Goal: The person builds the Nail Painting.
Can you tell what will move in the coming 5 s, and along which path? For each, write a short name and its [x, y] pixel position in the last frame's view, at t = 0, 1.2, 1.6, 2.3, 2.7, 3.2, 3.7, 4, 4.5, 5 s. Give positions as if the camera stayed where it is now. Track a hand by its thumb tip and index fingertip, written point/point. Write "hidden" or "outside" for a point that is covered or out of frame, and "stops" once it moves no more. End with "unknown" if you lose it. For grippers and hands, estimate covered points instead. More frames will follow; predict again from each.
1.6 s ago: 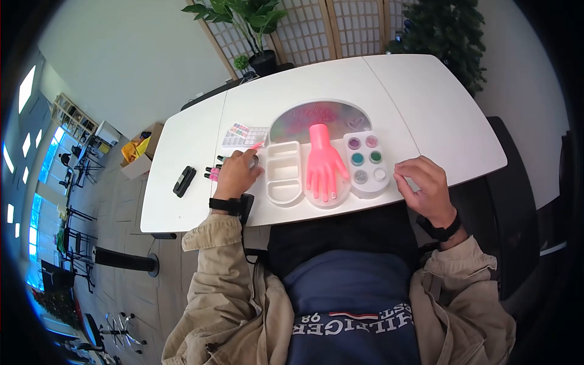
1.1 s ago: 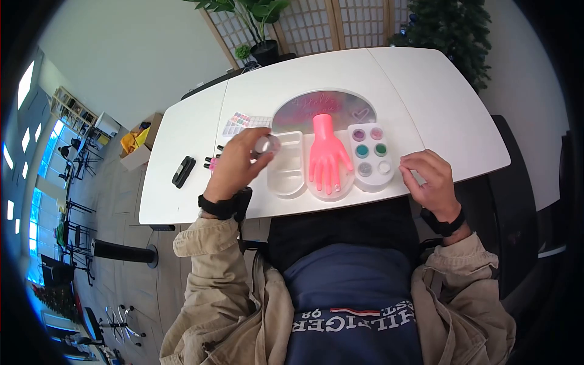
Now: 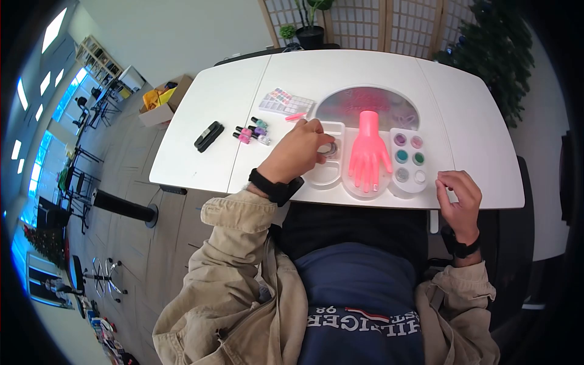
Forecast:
left hand: [320, 160]/[332, 141] [270, 118]/[271, 111] [295, 114]/[298, 103] [299, 116]/[300, 110] [309, 134]/[307, 127] [309, 130]/[306, 128] [308, 139]/[305, 136] [311, 145]/[306, 140] [273, 113]/[270, 109] [284, 122]/[277, 112]

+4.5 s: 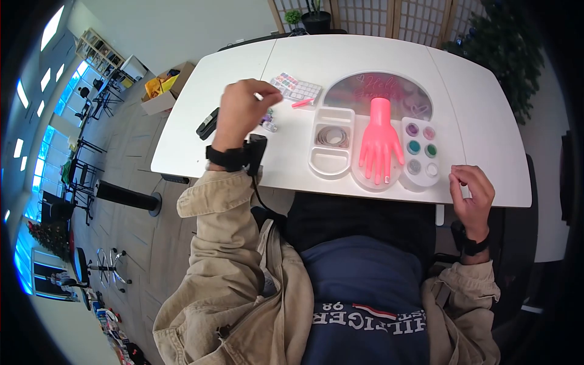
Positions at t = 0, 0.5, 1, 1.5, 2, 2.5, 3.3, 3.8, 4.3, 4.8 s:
clear plastic box of false nails: [291, 90] [291, 90] [291, 90] [291, 90] [291, 90] [291, 90] [291, 90] [286, 89] [281, 83] [306, 78]
colorful nail sticker strip: [286, 81] [286, 81] [293, 76] [305, 79] stops
left hand: [279, 98]/[276, 94] [291, 108]/[283, 98] [315, 107]/[291, 87] [276, 107]/[257, 71] [312, 145]/[314, 106] [319, 150]/[324, 125] [331, 150]/[333, 126] [279, 84]/[263, 76] [274, 85]/[257, 73] [287, 71]/[286, 60]
right hand: [454, 176]/[456, 173] [455, 175]/[457, 172] [456, 175]/[458, 173] [455, 176]/[457, 173] [452, 177]/[454, 174] [451, 178]/[452, 174] [433, 183]/[434, 182] [430, 131]/[433, 127] [393, 153]/[397, 150] [399, 150]/[402, 146]

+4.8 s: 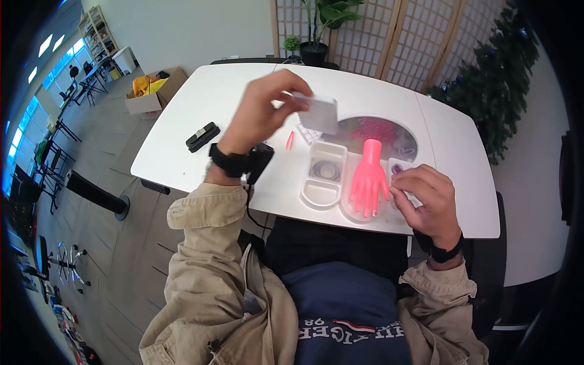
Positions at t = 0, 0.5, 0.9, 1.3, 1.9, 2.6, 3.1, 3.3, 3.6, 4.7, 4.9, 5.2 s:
clear plastic box of false nails: [317, 113] [334, 141] stops
colorful nail sticker strip: [305, 110] [305, 110] [305, 110] [305, 110] [305, 110] [305, 110] hidden hidden hidden [304, 112] [302, 116] [301, 81]
pale nail sticker sheet: [309, 134] [309, 134] [309, 134] [309, 134] [308, 129] [300, 124] [333, 133] [339, 132] [338, 135] hidden hidden hidden
left hand: [304, 104]/[306, 93] [332, 131]/[334, 122] [330, 129]/[330, 120] [325, 170]/[322, 161] [305, 130]/[302, 114] [296, 125]/[294, 112] [321, 125]/[326, 118] [328, 134]/[328, 130] [328, 139]/[328, 136] [300, 121]/[307, 102] [300, 109]/[305, 99] [287, 69]/[286, 61]
right hand: [393, 189]/[398, 186] [396, 190]/[401, 187] [390, 194]/[395, 189] [386, 199]/[389, 193] [417, 179]/[421, 176] [414, 181]/[418, 178] [411, 183]/[415, 180] [414, 182]/[417, 180] [415, 183]/[419, 181] [420, 182]/[425, 179] [424, 182]/[430, 179] [430, 181]/[436, 178]

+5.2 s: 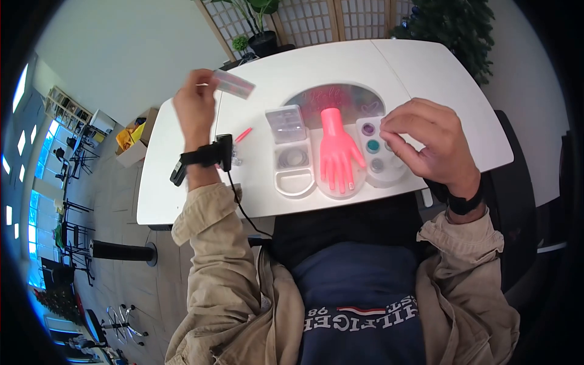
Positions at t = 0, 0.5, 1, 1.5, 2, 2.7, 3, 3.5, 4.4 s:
colorful nail sticker strip: [234, 85] [281, 116] [287, 119] stops
pink tweezers: [243, 136] hidden hidden hidden [249, 136] [273, 140] stops
pink nail polish bottle: [206, 166] [206, 166] [206, 166] [206, 166] [206, 166] [206, 166] [206, 166] [206, 166] [227, 152]
left hand: [216, 80]/[212, 74] [264, 107]/[265, 102] [275, 113]/[276, 105] [250, 131]/[246, 122] [249, 129]/[250, 122] [266, 138]/[265, 135] [264, 137]/[264, 132] [200, 150]/[198, 150] [226, 152]/[219, 147]
right hand: [389, 135]/[392, 129] [381, 135]/[383, 131] [382, 137]/[384, 132] [382, 138]/[384, 134] [384, 136]/[385, 132] [385, 137]/[387, 132] [387, 137]/[389, 134] [398, 176]/[401, 174] [416, 179]/[418, 177]

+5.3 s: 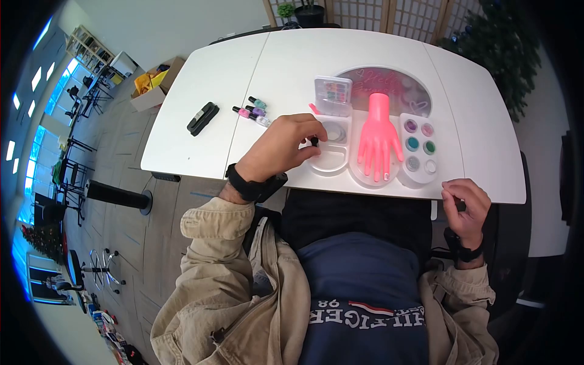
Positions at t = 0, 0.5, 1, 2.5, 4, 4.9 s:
light pink nail polish bottle: [242, 112] [240, 114] [239, 115] [323, 147] stops
purple nail polish bottle: [256, 111] [256, 111] [256, 111] [256, 111] [283, 97] [330, 148]
left hand: [318, 152]/[322, 138] [264, 108]/[263, 98] [235, 121]/[235, 109] [323, 155]/[326, 137] [271, 102]/[273, 89] [328, 152]/[341, 141]

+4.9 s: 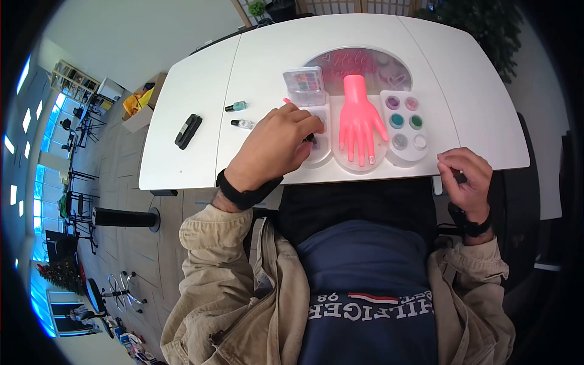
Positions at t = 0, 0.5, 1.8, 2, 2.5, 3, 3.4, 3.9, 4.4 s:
teal nail polish bottle: [236, 107] [236, 107] [317, 133] [314, 134] [318, 138] [321, 141] stops
clear nail polish bottle: [243, 123] [243, 123] [243, 123] [243, 123] [243, 123] [242, 123] [242, 123] [255, 124] hidden
left hand: [306, 144]/[317, 131] [229, 99]/[225, 93] [306, 132]/[313, 120] [316, 142]/[328, 123] [318, 144]/[336, 124] [256, 104]/[264, 84] [234, 129]/[237, 118] [248, 127]/[247, 116] [298, 154]/[300, 150]

